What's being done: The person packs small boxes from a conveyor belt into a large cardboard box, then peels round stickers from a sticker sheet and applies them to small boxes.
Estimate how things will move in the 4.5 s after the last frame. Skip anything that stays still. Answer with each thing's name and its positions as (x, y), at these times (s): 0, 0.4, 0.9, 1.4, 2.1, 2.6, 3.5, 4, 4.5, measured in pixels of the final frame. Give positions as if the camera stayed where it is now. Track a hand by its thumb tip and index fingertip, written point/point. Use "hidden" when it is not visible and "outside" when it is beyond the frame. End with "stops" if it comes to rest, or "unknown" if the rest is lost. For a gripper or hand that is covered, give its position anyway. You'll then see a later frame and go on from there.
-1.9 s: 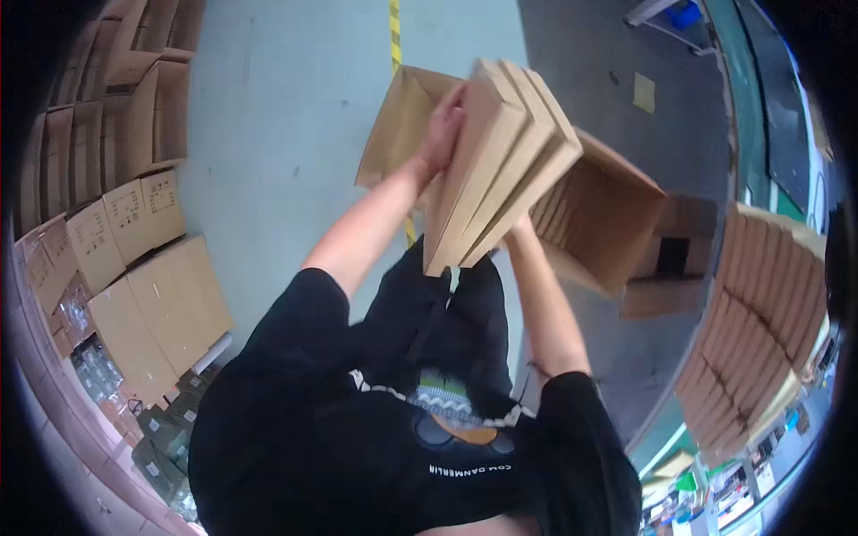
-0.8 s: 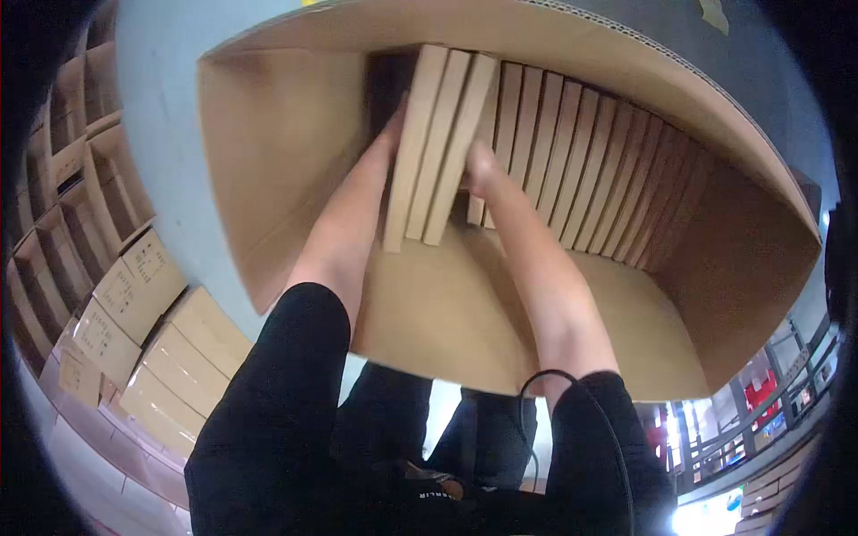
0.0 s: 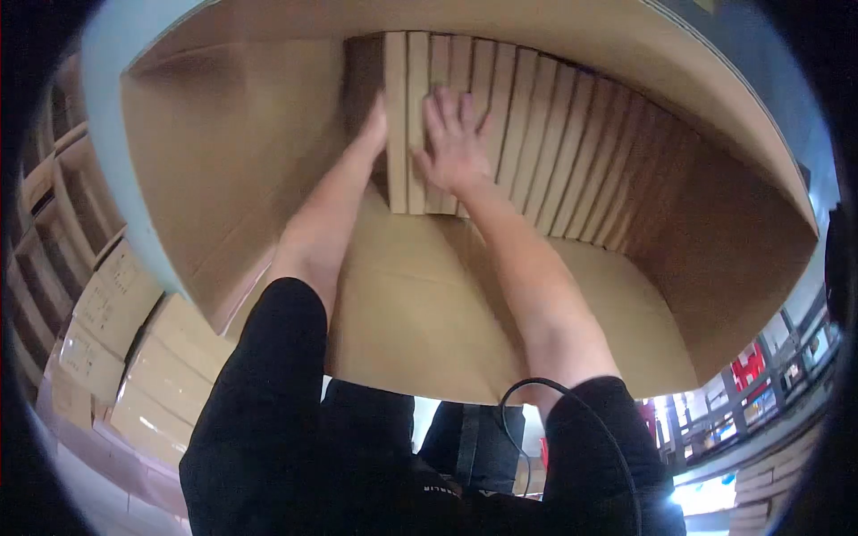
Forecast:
bunch of three flat cardboard boxes: (417, 123) (402, 119) (389, 122) hidden hidden hidden hidden hidden hidden
flat brown box with barcode label: hidden hidden hidden (782, 452) (782, 452) (782, 452) (794, 425) (788, 446) (696, 522)
left hand: (386, 90)/(400, 89) (367, 94)/(385, 98) (389, 139)/(380, 141) unknown
right hand: (421, 146)/(431, 100) (412, 155)/(401, 107) (585, 514)/(609, 500) unknown

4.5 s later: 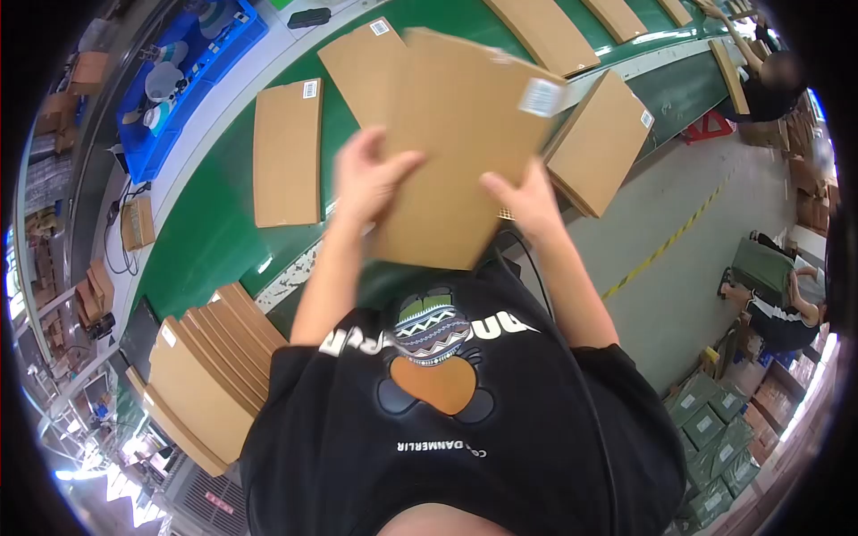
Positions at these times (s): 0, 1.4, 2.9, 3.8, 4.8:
flat brown box with barcode label: (459, 147) (589, 144) stops
flat brown box with barcode label: (288, 153) (288, 153) (288, 153) (236, 201) (239, 238)
yellow sheet of round black stickers: hidden (450, 195) (293, 263) (219, 209) (241, 277)
blue-handled cutters: hidden (478, 198) (481, 220) stops
left hand: (409, 154)/(390, 136) (425, 205)/(421, 186) (275, 288)/(269, 281) (196, 207)/(202, 202) (222, 313)/(216, 308)
right hand: (492, 173)/(501, 137) (488, 213)/(474, 186) (283, 275)/(267, 268) (233, 164)/(233, 152) (245, 243)/(220, 168)

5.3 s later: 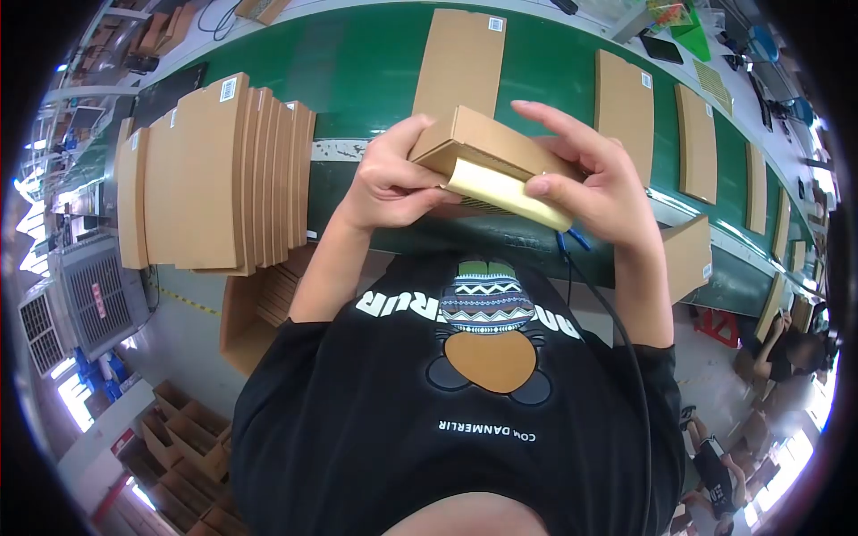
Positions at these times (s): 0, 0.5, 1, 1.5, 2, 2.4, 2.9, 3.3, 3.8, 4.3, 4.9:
flat brown box with barcode label: (496, 154) (476, 170) (463, 172) (459, 179) (380, 191) (338, 207) (332, 186) (339, 171) stops
flat brown box with barcode label: (460, 67) (460, 67) (460, 67) (460, 67) (460, 67) (460, 67) (460, 67) (366, 67) (381, 51) (364, 56) (364, 56)
yellow sheet of round black stickers: (507, 194) (495, 209) (485, 207) (481, 216) (387, 193) (302, 203) (337, 249) (351, 237) (350, 226) (344, 173) (426, 135)
left hand: (447, 199)/(448, 183) (438, 222)/(437, 205) (431, 219)/(431, 203) (431, 222)/(428, 208) (365, 208)/(356, 197) (286, 230)/(289, 226) (332, 267)/(338, 262) (330, 258)/(338, 252) (331, 246)/(340, 241) (333, 190)/(342, 187) (412, 146)/(410, 140)
right hand: (532, 191)/(520, 106) (534, 172)/(520, 165) (495, 169)/(495, 176) (486, 174)/(486, 147) (468, 192)/(455, 163) (374, 161)/(374, 152) (355, 146)/(362, 151) (350, 112)/(338, 100) (350, 110)/(347, 104) (355, 148)/(340, 135) (428, 126)/(420, 111)

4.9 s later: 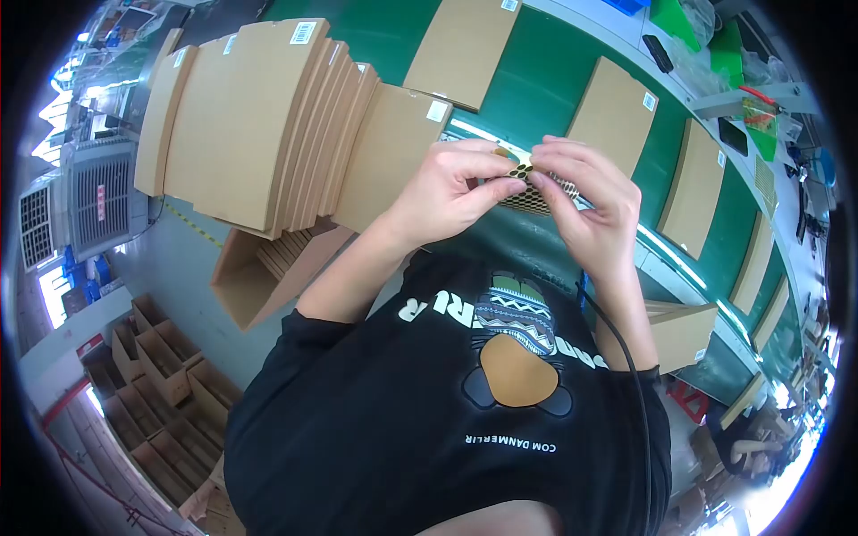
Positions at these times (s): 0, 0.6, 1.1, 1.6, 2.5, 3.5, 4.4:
flat brown box with barcode label: (463, 47) (463, 47) (450, 36) (506, 11) (602, 209) (578, 205) (399, 143)
yellow sheet of round black stickers: (534, 185) (509, 131) (450, 23) (496, 14) (591, 262) (571, 262) (352, 196)
left hand: (514, 188)/(513, 180) (502, 93)/(511, 96) (436, 1)/(435, 1) (472, 3)/outside (542, 225)/(568, 229) (533, 232)/(552, 232) (316, 198)/(318, 190)
right hand: (541, 177)/(541, 161) (551, 81)/(553, 76) (487, 11)/(505, 4) (565, 18)/(593, 15) (692, 261)/(690, 234) (649, 239)/(650, 211) (421, 113)/(419, 113)

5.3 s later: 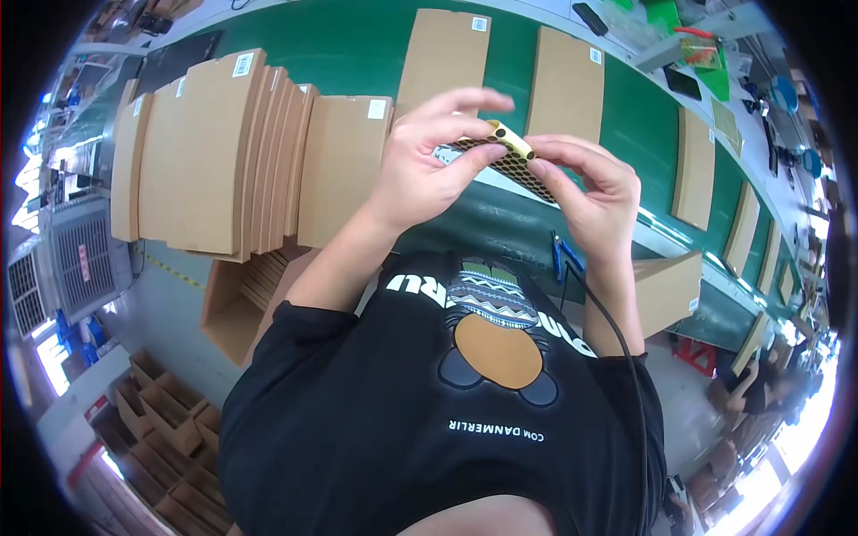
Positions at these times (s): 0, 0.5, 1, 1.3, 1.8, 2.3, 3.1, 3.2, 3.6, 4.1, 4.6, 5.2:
flat brown box with barcode label: (445, 64) (445, 64) (436, 67) (445, 56) (534, 119) (519, 200) (508, 196) (508, 196) (505, 195) (450, 171) (347, 152) (332, 161)
yellow sheet of round black stickers: (512, 158) (511, 120) (432, 48) (446, 39) (546, 157) (528, 247) (513, 248) (513, 250) (517, 253) (438, 206) (284, 238) (426, 211)
left hand: (497, 147)/(500, 133) (488, 107)/(491, 97) (409, 29)/(410, 32) (421, 21)/(423, 26) (489, 139)/(497, 126) (477, 223)/(480, 212) (457, 232)/(471, 223) (459, 234)/(473, 223) (468, 236)/(480, 226) (406, 186)/(401, 172) (257, 250)/(261, 242) (427, 189)/(429, 177)
right hand: (538, 166)/(536, 147) (537, 122)/(535, 107) (476, 29)/(485, 26) (493, 27)/(501, 24) (619, 133)/(625, 92) (585, 234)/(580, 169) (577, 233)/(569, 228) (576, 233)/(569, 228) (570, 230)/(570, 216) (513, 212)/(516, 162) (363, 123)/(365, 122) (438, 179)/(428, 160)

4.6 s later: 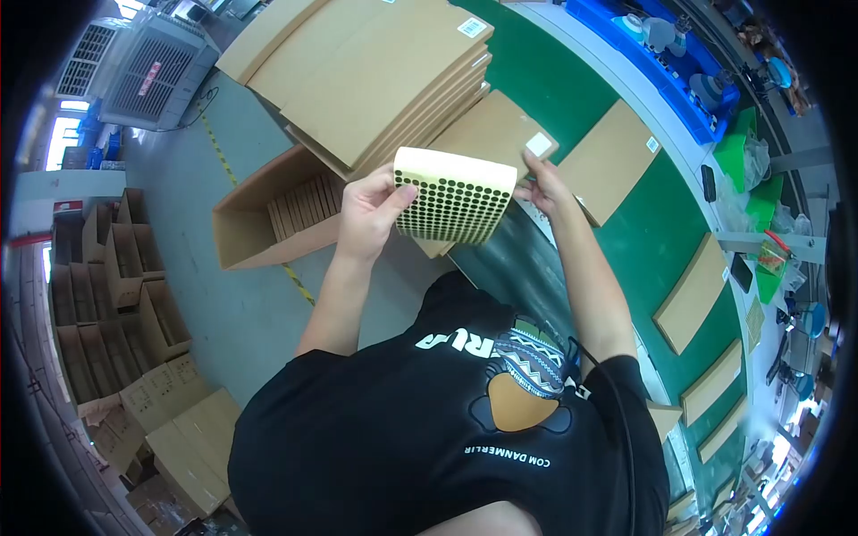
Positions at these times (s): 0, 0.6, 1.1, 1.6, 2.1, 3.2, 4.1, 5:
flat brown box with barcode label: (480, 161) (458, 157) stops
flat brown box with barcode label: (606, 161) (606, 161) (606, 161) (595, 143) (612, 147) (647, 311) (647, 293) (493, 216)
yellow sheet of round black stickers: (452, 197) (598, 263) (631, 277) (599, 141) (623, 139) (614, 337) (629, 323) (499, 209)
left hand: (417, 186)/(424, 183) (605, 249)/(610, 242) (641, 258)/(643, 253) (596, 116)/(588, 116) (622, 116)/(618, 116) (615, 298)/(637, 318) (610, 290)/(635, 297) (462, 208)/(468, 195)
right hand: (527, 152)/(522, 151) (625, 249)/(628, 233) (660, 256)/(662, 250) (647, 159)/(652, 155) (656, 149)/(666, 153) (699, 368)/(693, 366) (696, 357)/(693, 328) (579, 197)/(573, 177)

